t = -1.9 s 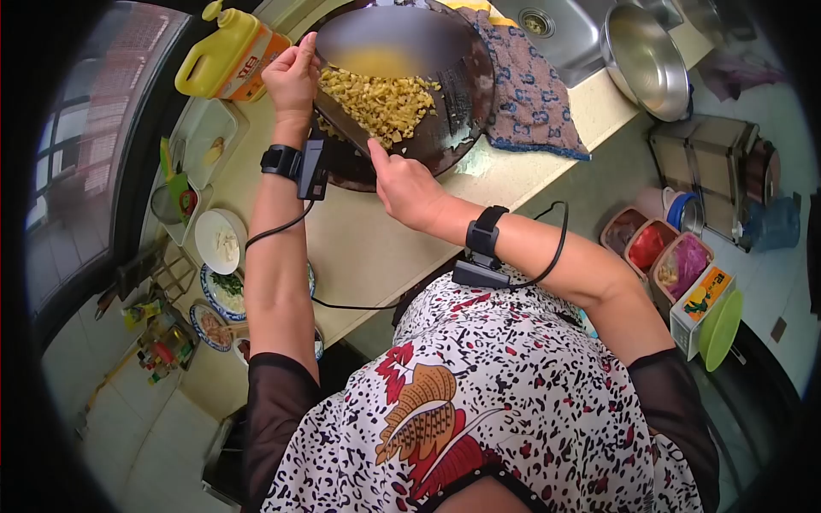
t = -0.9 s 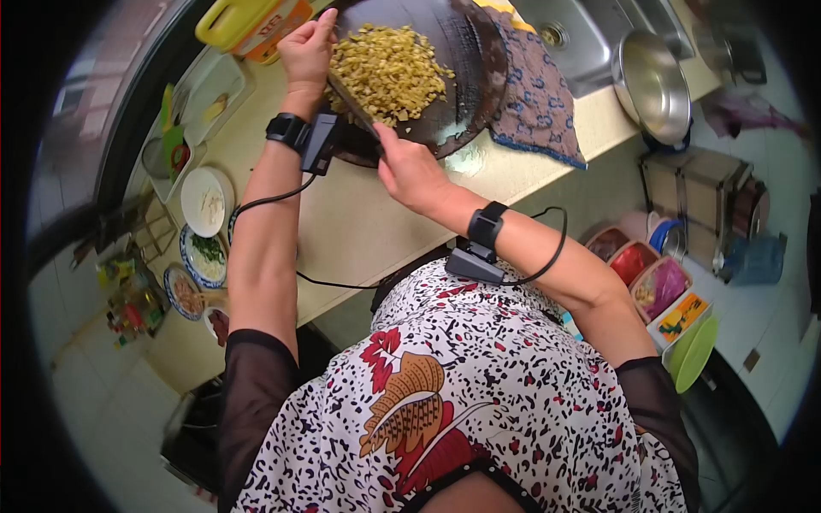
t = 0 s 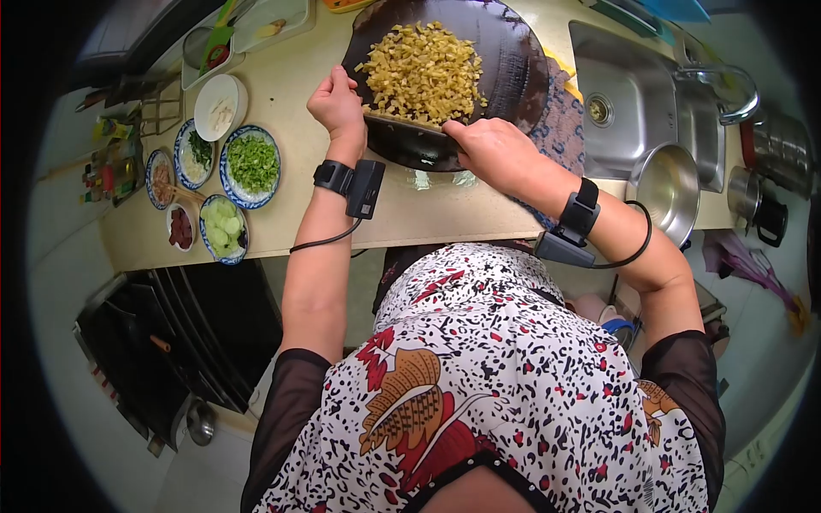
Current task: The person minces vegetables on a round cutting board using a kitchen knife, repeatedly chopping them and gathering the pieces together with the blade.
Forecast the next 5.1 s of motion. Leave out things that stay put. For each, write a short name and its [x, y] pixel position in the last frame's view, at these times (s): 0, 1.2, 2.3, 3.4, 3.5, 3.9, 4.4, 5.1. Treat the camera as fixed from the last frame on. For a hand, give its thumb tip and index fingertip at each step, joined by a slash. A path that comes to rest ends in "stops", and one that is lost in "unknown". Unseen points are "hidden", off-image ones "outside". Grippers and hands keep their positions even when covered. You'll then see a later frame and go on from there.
kitchen cleaver knife: [405, 126] [400, 121] [380, 106] [390, 106] [391, 107] [382, 86] [390, 82] [418, 61]
left hand: [337, 64]/[354, 83] [324, 73]/[344, 92] [305, 60]/[322, 76] [319, 54]/[336, 73] [322, 52]/[339, 71] [339, 10]/[345, 33] outside/[353, 22] outside/[397, 8]
right hand: [465, 154]/[455, 132] [469, 149]/[461, 135] [450, 134]/[438, 116] [451, 133]/[440, 116] [450, 136]/[441, 118] [428, 134]/[430, 124] [430, 133]/[436, 123] [443, 114]/[455, 105]

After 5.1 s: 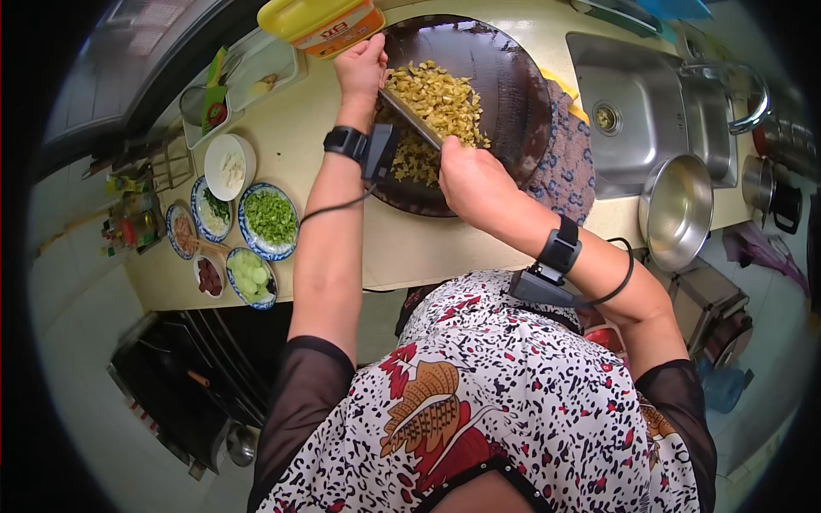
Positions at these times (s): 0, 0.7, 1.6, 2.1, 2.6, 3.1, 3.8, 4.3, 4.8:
kitchen cleaver knife: [413, 118] [441, 123] [463, 108] [468, 101] [472, 92] [474, 94] [480, 94] [445, 104] [427, 123]
left hand: [382, 34]/[384, 58] [404, 24]/[408, 52] [440, 15]/[436, 41] [438, 12]/[436, 36] [437, 11]/[436, 34] [433, 5]/[435, 30] [451, 6]/[450, 30] [413, 21]/[414, 44] [394, 32]/[397, 55]
right hand: [446, 174]/[456, 163] [467, 177]/[476, 168] [482, 164]/[494, 154] [499, 154]/[506, 145] [502, 146]/[512, 135] [504, 148]/[517, 134] [509, 139]/[518, 131] [475, 161]/[481, 152] [459, 174]/[466, 165]

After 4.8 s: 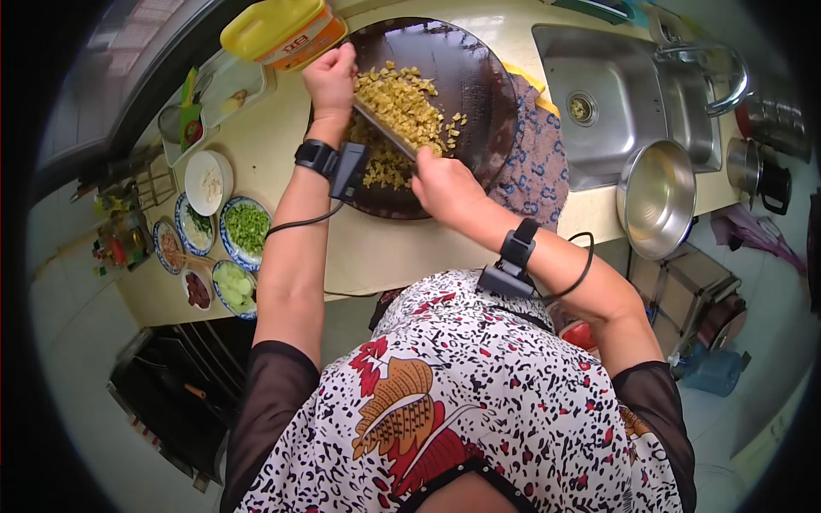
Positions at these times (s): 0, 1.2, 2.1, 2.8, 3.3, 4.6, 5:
kitchen cleaver knife: [386, 130] [352, 157] [353, 166] [343, 166] [339, 172] [338, 173] [346, 164]
left hand: [350, 42]/[355, 64] [305, 68]/[314, 96] [296, 82]/[310, 104] [295, 93]/[306, 115] [289, 102]/[300, 124] [282, 95]/[293, 119] [289, 90]/[300, 114]
right hand: [422, 177]/[427, 168] [390, 201]/[398, 193] [390, 206]/[399, 196] [380, 206]/[387, 195] [377, 213]/[383, 203] [378, 213]/[385, 202] [388, 200]/[392, 185]

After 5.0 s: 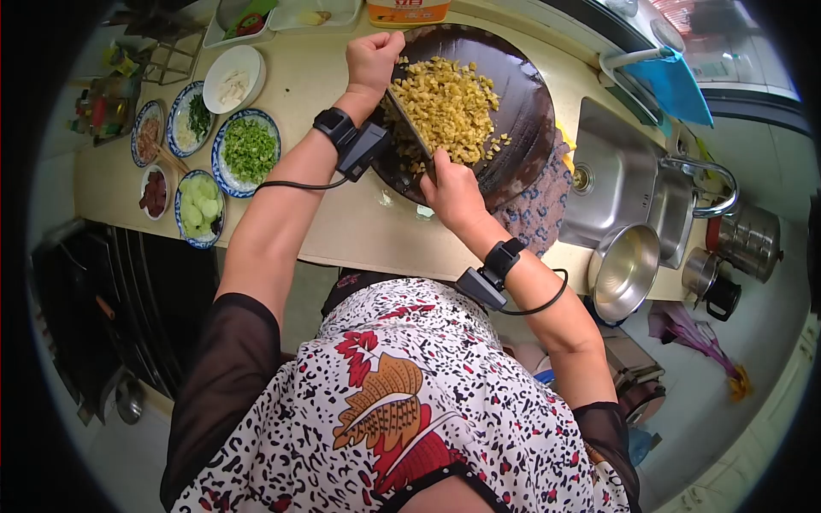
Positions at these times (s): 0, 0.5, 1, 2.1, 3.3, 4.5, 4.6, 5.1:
kitchen cleaver knife: [410, 124] [410, 119] [409, 116] [413, 89] [428, 82] [437, 109] [446, 114] [459, 127]
left hand: [401, 33]/[395, 59] [404, 28]/[394, 54] [407, 26]/[399, 52] [400, 13]/[395, 32] [360, 32]/[371, 50] [376, 56]/[384, 72] [387, 57]/[393, 73] [402, 64]/[408, 88]
right hand: [428, 176]/[438, 164] [425, 175]/[438, 166] [421, 173]/[431, 166] [443, 136]/[447, 131] [480, 99]/[486, 88] [488, 130]/[493, 118] [493, 137]/[500, 126] [503, 154]/[510, 143]

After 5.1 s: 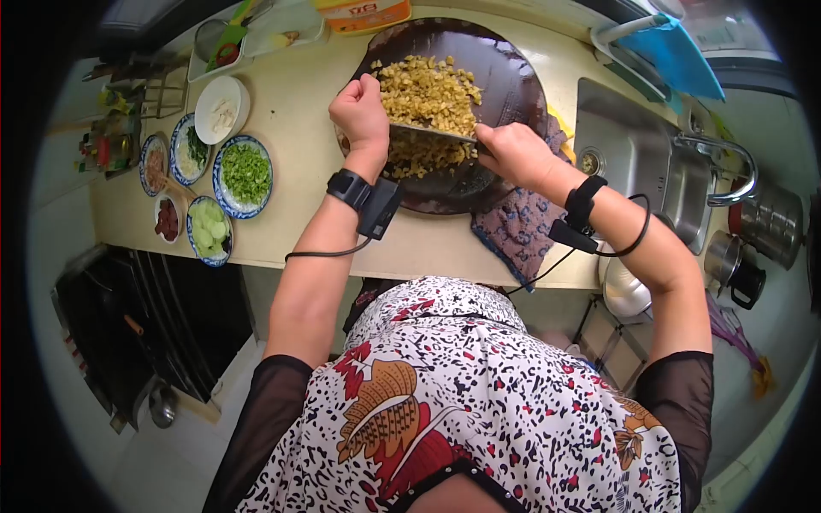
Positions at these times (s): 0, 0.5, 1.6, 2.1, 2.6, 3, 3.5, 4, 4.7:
kitchen cleaver knife: [432, 133] [427, 153] [418, 176] [408, 190] [405, 195] [397, 182] [400, 176] [429, 144] [446, 142]
left hand: [365, 77]/[374, 100] [365, 91]/[372, 116] [359, 107]/[367, 134] [351, 117]/[359, 143] [349, 124]/[358, 149] [343, 112]/[351, 138] [346, 109]/[354, 133] [378, 72]/[383, 91] [398, 64]/[400, 88]
right hand: [483, 155]/[490, 142] [478, 179]/[483, 167] [465, 202]/[472, 191] [462, 217]/[461, 209] [452, 225]/[456, 217] [447, 217]/[448, 208] [451, 212]/[454, 203] [479, 180]/[483, 172] [483, 177]/[494, 165]

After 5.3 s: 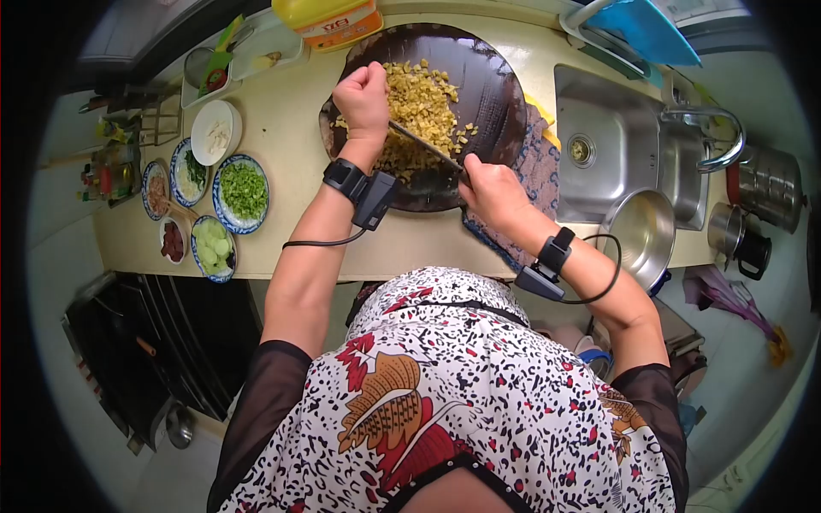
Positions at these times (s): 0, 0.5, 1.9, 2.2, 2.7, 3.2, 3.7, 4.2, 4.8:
kitchen cleaver knife: [426, 146] [428, 108] [430, 102] [391, 70] [363, 109] [425, 118] [484, 103] [428, 87] [385, 177]
pile of chopped yellow pickled vegetables: [416, 113] [416, 113] [419, 128] [406, 126] [404, 132] [407, 137] [415, 135] [404, 135] [403, 131]
left hand: [378, 62]/[383, 88] [372, 41]/[382, 64] [394, 144]/[388, 117] [397, 153]/[405, 135] [400, 166]/[403, 159] [385, 177]/[384, 164] [369, 162]/[347, 132] [383, 122]/[387, 102] [346, 121]/[343, 116]
right hand: [465, 183]/[475, 172] [467, 130]/[474, 117] [481, 105]/[475, 96] [437, 64]/[435, 58] [411, 87]/[407, 87] [479, 124]/[471, 115] [501, 145]/[505, 147] [441, 137]/[444, 140] [428, 208]/[435, 205]

